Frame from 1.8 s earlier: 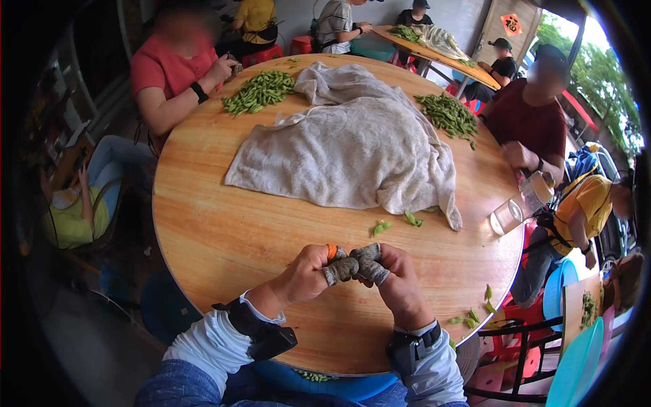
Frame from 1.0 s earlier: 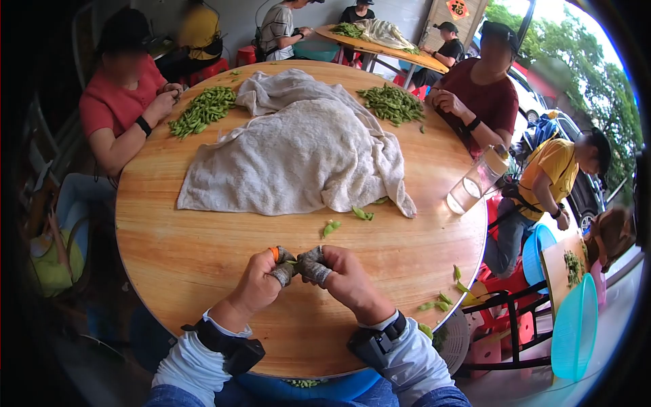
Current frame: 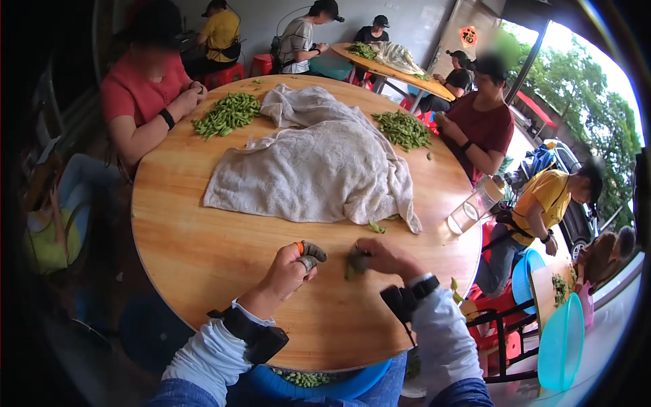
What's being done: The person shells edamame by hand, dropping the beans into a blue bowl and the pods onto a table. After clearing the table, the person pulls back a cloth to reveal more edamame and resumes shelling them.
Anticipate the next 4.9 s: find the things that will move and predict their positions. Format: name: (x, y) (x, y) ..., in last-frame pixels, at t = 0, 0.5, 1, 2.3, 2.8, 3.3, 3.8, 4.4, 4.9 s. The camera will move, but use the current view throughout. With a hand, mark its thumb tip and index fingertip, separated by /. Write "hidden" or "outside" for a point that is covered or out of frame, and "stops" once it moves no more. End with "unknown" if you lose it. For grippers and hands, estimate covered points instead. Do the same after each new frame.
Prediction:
green edamame pod: (376, 228) (376, 228) hidden (311, 326) (337, 348) (338, 353) (337, 348) (337, 353) (335, 354)
small bunch of edamame pods: (353, 267) (292, 282) stops
left hand: (312, 262)/(323, 258) (357, 352)/(366, 350) (307, 384)/(307, 380) (321, 330)/(321, 332) (346, 360)/(344, 358) (346, 363)/(345, 361) (336, 367)/(340, 355) (334, 373)/(338, 361) (332, 371)/(338, 360)
right hand: (362, 264)/(360, 258) (448, 303)/(440, 290) (395, 266)/(383, 258) (362, 354)/(354, 344) (361, 366)/(352, 360) (359, 368)/(350, 362) (360, 358)/(351, 354) (363, 364)/(352, 356) (361, 365)/(351, 356)

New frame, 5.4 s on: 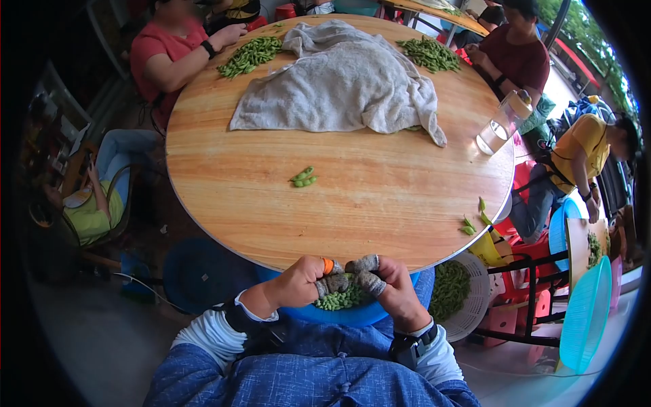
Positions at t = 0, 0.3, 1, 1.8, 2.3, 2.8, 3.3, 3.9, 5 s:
small bunch of edamame pods: (304, 181) (304, 181) (304, 181) (304, 181) (304, 181) (304, 181) (304, 181) (302, 180) (349, 271)
left hand: (343, 286)/(341, 288) (347, 278)/(342, 279) (349, 276)/(342, 268) (343, 258)/(345, 264) (343, 269)/(346, 273) (343, 274)/(348, 275) (336, 305)/(344, 300) (298, 189)/(292, 182) (340, 272)/(340, 268)
right hand: (360, 276)/(351, 268) (363, 272)/(354, 266) (362, 273)/(354, 262) (353, 275)/(351, 267) (370, 267)/(358, 258) (362, 281)/(359, 276) (483, 289)/(485, 278) (307, 276)/(303, 258) (368, 271)/(354, 266)

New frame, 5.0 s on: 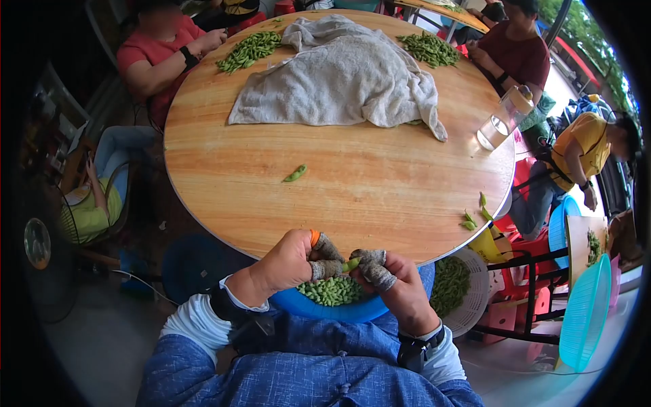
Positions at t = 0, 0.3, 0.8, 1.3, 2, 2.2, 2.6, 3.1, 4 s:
left hand: (340, 267)/(340, 262) (340, 272)/(340, 268) (329, 274)/(340, 259) (328, 246)/(344, 260) (349, 262)/(347, 268) (340, 256)/(347, 259) (341, 254)/(342, 243) (340, 255)/(345, 252) (339, 308)/(351, 300)
right hand: (369, 266)/(355, 260) (367, 269)/(356, 262) (370, 265)/(361, 260) (368, 263)/(358, 252) (367, 265)/(361, 261) (360, 266)/(354, 261) (363, 257)/(358, 255) (354, 267)/(354, 263) (467, 239)/(472, 224)

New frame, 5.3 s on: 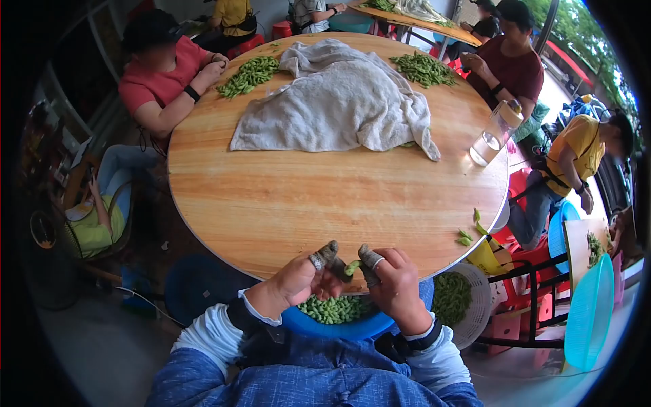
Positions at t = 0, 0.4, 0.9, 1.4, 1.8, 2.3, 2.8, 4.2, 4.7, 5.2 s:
off-white cloth towel: (335, 111) (335, 111) (335, 111) (335, 111) (335, 111) (335, 111) (335, 111) (347, 104) (342, 100) (313, 94)
left hand: (332, 249)/(345, 268) (355, 277)/(356, 275) (332, 290)/(342, 276) (332, 289)/(337, 274) (339, 270)/(345, 274) (347, 273)/(351, 279) (350, 280)/(352, 281) (368, 155)/(354, 133) (351, 109)/(354, 105) (339, 94)/(340, 85)
right hand: (368, 267)/(364, 251) (371, 276)/(366, 264) (367, 282)/(359, 275) (360, 277)/(354, 273) (362, 285)/(355, 277) (361, 281)/(356, 276) (362, 289)/(357, 279) (432, 160)/(441, 155) (425, 129)/(431, 129) (424, 129)/(429, 123)

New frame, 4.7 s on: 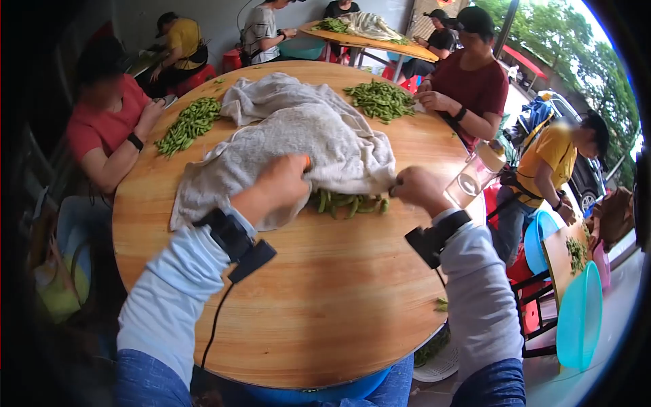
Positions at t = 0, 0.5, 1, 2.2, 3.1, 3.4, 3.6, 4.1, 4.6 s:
off-white cloth towel: (290, 158) (257, 150) (257, 150) (257, 150) (257, 150) (257, 150) (257, 150) (265, 149) (272, 169)
heap of unshelled edamame: (348, 203) (348, 203) (325, 182) (309, 241) (297, 264) (293, 275) stops
left hand: (301, 179)/(304, 172) (283, 166)/(283, 152) (311, 159)/(295, 144) (314, 179)/(304, 160) (276, 200)/(276, 183) (274, 241)/(274, 233) (245, 200)/(242, 189) (219, 167)/(219, 156) (232, 246)/(227, 234)
right hand: (393, 187)/(399, 184) (390, 183)/(395, 174) (345, 178)/(338, 162) (340, 181)/(333, 168) (316, 187)/(305, 174) (322, 228)/(301, 219) (338, 174)/(327, 156) (360, 144)/(356, 132) (366, 211)/(360, 197)

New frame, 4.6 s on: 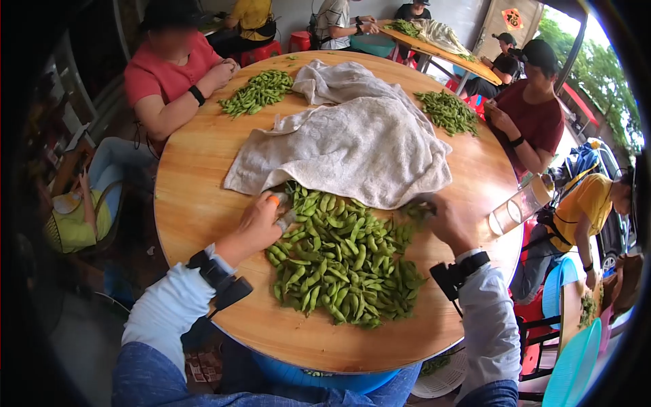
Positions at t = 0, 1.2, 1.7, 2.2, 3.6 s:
heap of unshelled edamame: (342, 256) (334, 295) (339, 295) (335, 310) (339, 357)
left hand: (291, 216)/(288, 203) (319, 240)/(325, 231) (288, 344)/(277, 274) (276, 283)/(273, 261) (380, 337)/(386, 318)
right hand: (425, 212)/(421, 198) (370, 253)/(347, 232) (422, 289)/(419, 266) (460, 295)/(466, 270) (378, 355)/(373, 339)

